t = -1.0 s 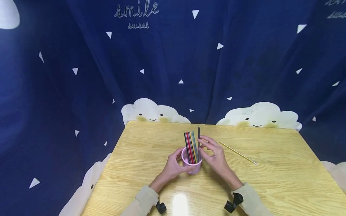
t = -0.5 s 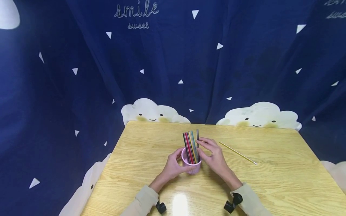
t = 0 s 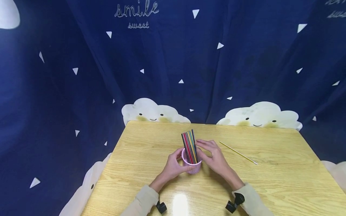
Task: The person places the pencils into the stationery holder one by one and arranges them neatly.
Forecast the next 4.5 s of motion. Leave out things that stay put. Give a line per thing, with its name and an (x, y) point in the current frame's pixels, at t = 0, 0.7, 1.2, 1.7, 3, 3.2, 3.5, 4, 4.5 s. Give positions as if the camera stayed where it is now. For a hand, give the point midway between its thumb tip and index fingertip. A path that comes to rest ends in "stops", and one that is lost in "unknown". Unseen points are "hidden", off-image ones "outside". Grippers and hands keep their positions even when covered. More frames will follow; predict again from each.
yellow pencil: (238, 153) (238, 153) (238, 153) (238, 153) (235, 154) (235, 154) (236, 154) (235, 153) (229, 149)
right hand: (199, 147) (216, 147) (225, 149) (228, 152) (231, 154) (231, 155) (233, 155) (231, 153) (228, 147)

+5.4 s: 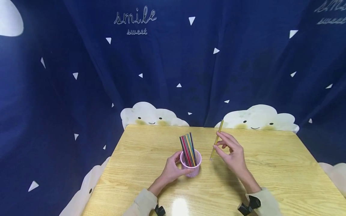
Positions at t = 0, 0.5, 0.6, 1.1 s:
yellow pencil: (217, 140) (205, 139) (201, 141) (197, 147)
right hand: (218, 141) (206, 140) (202, 142) (198, 147)

